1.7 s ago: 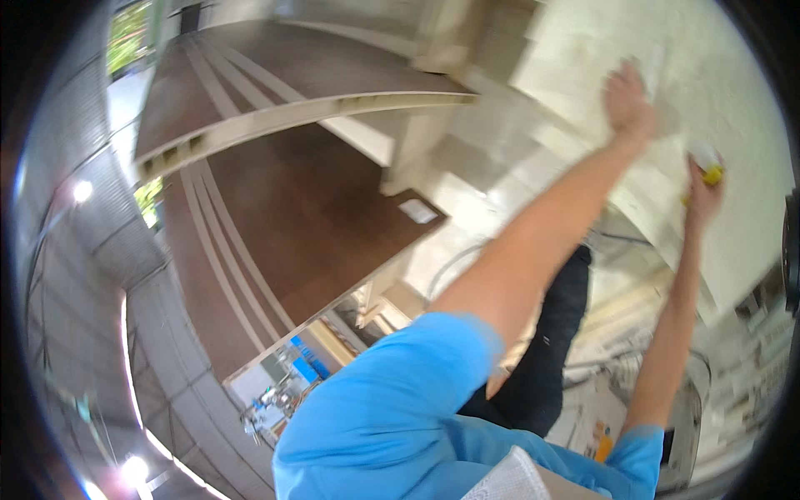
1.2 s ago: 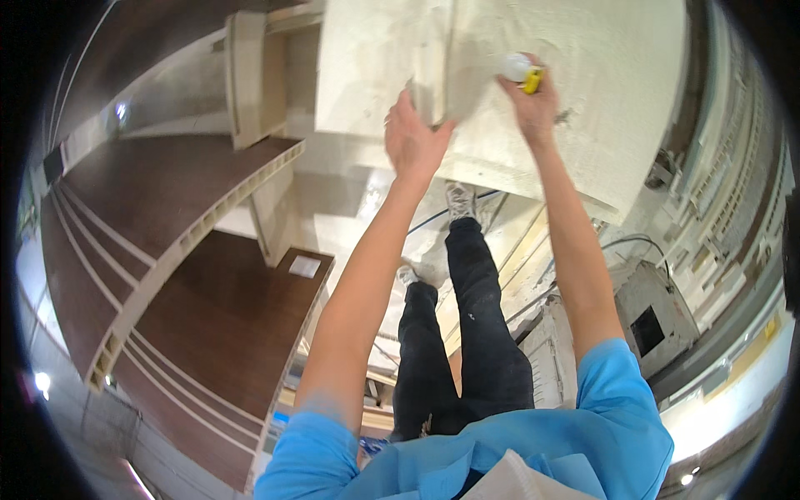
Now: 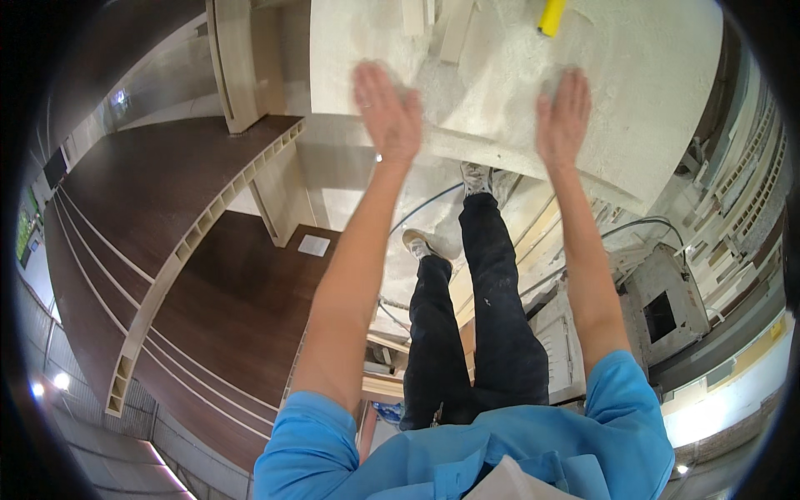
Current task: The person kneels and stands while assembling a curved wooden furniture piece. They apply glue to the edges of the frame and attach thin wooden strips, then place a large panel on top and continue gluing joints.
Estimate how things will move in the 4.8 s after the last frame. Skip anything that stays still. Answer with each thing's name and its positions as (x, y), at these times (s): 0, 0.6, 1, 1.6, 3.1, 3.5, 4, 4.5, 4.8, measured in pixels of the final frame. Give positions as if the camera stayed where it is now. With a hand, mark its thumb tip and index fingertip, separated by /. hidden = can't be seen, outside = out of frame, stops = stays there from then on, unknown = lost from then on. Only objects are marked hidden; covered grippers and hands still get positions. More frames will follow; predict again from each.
left hand: (414, 89)/(374, 62) (346, 262)/(333, 241) (148, 421)/(125, 388) (52, 335)/(49, 308) (53, 314)/(59, 291) (52, 319)/(50, 300) (52, 323)/(45, 308) (54, 342)/(45, 326) (55, 344)/(46, 329)
right hand: (539, 89)/(565, 67) (457, 124)/(487, 89) (432, 109)/(455, 91) (432, 96)/(477, 88) (177, 276)/(178, 259) (163, 308)/(159, 289) (202, 303)/(201, 301) (405, 108)/(446, 83) (415, 96)/(445, 80)

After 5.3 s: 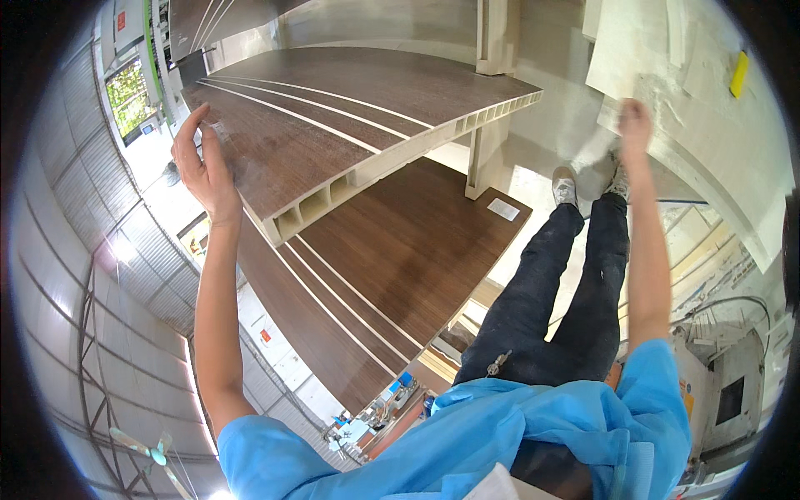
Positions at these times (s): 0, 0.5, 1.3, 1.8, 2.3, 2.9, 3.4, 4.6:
left hand: (207, 129)/(204, 107) (217, 115)/(212, 93) (225, 111)/(226, 88) (213, 118)/(213, 97) (198, 137)/(202, 119) (196, 138)/(198, 120) (212, 132)/(214, 109) (231, 106)/(231, 87)
right hand: (623, 98)/(619, 101) (433, 134)/(433, 145) (354, 187)/(372, 158) (641, 146)/(652, 148) (690, 124)/(712, 121) (643, 108)/(666, 120) (649, 93)/(651, 89) (405, 156)/(406, 148)

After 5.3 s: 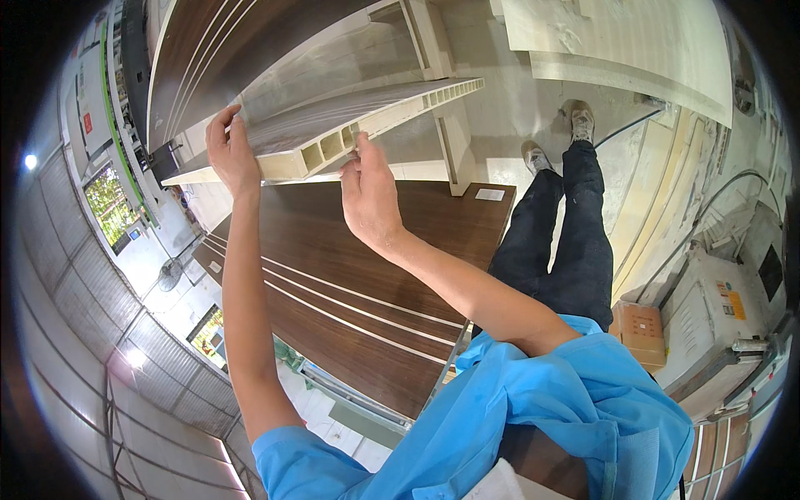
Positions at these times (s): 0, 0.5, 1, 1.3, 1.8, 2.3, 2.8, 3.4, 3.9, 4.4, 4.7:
white 502 glue bottle: hidden hidden hidden hidden hidden hidden hidden hidden hidden outside (559, 19)
left hand: (235, 117)/(236, 105) (237, 121)/(239, 109) (224, 138)/(227, 126) (215, 147)/(220, 137) (227, 139)/(230, 126) (237, 122)/(238, 109) (238, 117)/(240, 105) (236, 121)/(239, 109) (224, 140)/(222, 125) (230, 142)/(226, 128) (239, 128)/(236, 113)
right hand: (351, 165)/(360, 134) (346, 196)/(358, 149) (562, 62)/(583, 52) (559, 43)/(571, 33) (542, 47)/(543, 49) (398, 116)/(401, 127) (378, 142)/(381, 128) (353, 178)/(351, 153) (594, 1)/outside outside (551, 33)/(555, 11)

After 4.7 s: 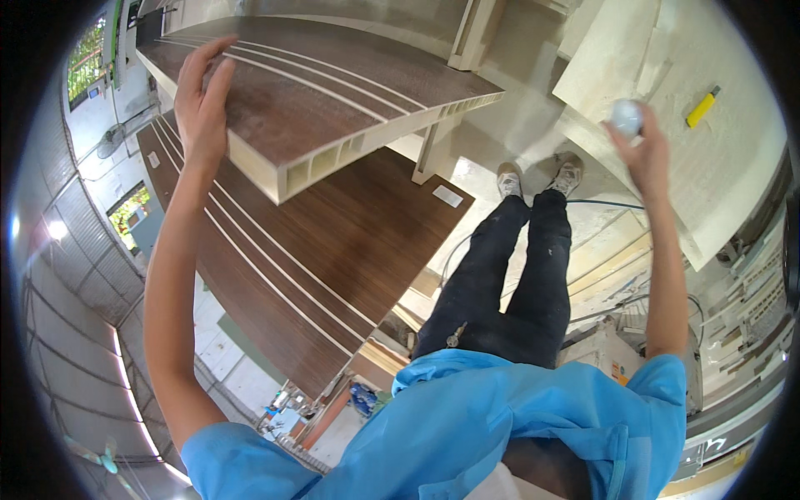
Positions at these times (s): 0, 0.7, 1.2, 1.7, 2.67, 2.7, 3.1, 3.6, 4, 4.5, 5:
white 502 glue bottle: (626, 119) (432, 182) (381, 211) (394, 204) (451, 177) (452, 171) (467, 153) (457, 151) (452, 154) (450, 154) (617, 179)
left hand: (225, 62)/(230, 38) (226, 45)/(226, 24) (230, 39)/(230, 21) unknown
right hand: (610, 125)/(628, 107) (491, 163)/(462, 132) (457, 160)/(448, 149) (465, 154)/(459, 145) (501, 154)/(480, 124) (504, 154)/(479, 122) (504, 149)/(483, 117) (503, 141)/(476, 113) (502, 142)/(473, 117) (499, 144)/(470, 116) (594, 169)/(626, 156)

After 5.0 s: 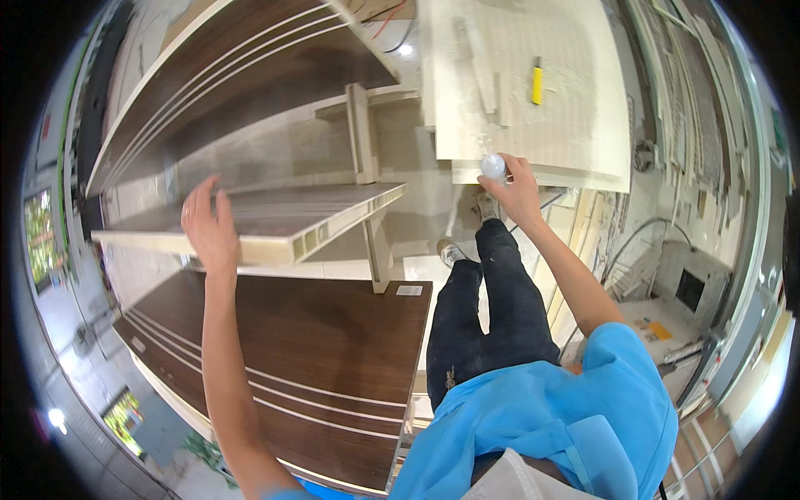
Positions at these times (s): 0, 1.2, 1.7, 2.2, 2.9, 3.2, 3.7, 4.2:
white 502 glue bottle: (494, 167) (575, 65) stops
yellow utility knife: (536, 82) (526, 65) hidden hidden (522, 15) stops
left hand: (220, 194)/(214, 179) outside outside outside outside outside outside outside
right hand: (483, 179)/(498, 155) (511, 78)/(522, 82) (606, 121)/(618, 119) (501, 117)/(507, 100) (515, 122)/(509, 106) (516, 126)/(515, 118) (438, 65)/(427, 65) (374, 21)/(359, 21)

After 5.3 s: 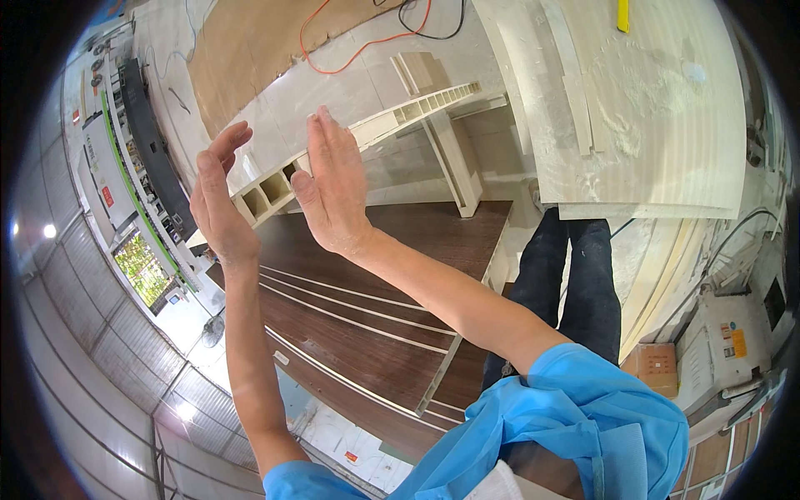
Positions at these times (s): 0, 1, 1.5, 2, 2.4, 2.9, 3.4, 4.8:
white 502 glue bottle: (695, 72) (695, 72) (695, 72) (695, 72) (695, 72) (697, 66) (473, 65) (214, 237)
left hand: (200, 156)/(241, 127) (199, 158)/(240, 129) (197, 154)/(240, 125) (198, 157)/(237, 132) (194, 167)/(228, 137) (210, 164)/(244, 139) (222, 150)/(250, 127) (224, 138)/(253, 114)
right hand: (292, 178)/(318, 119) (409, 108)/(382, 94) (321, 160)/(341, 112) (253, 227)/(263, 152) (601, 79)/(619, 77) (679, 57)/(700, 70) (521, 77)/(487, 35) (362, 109)/(326, 92)

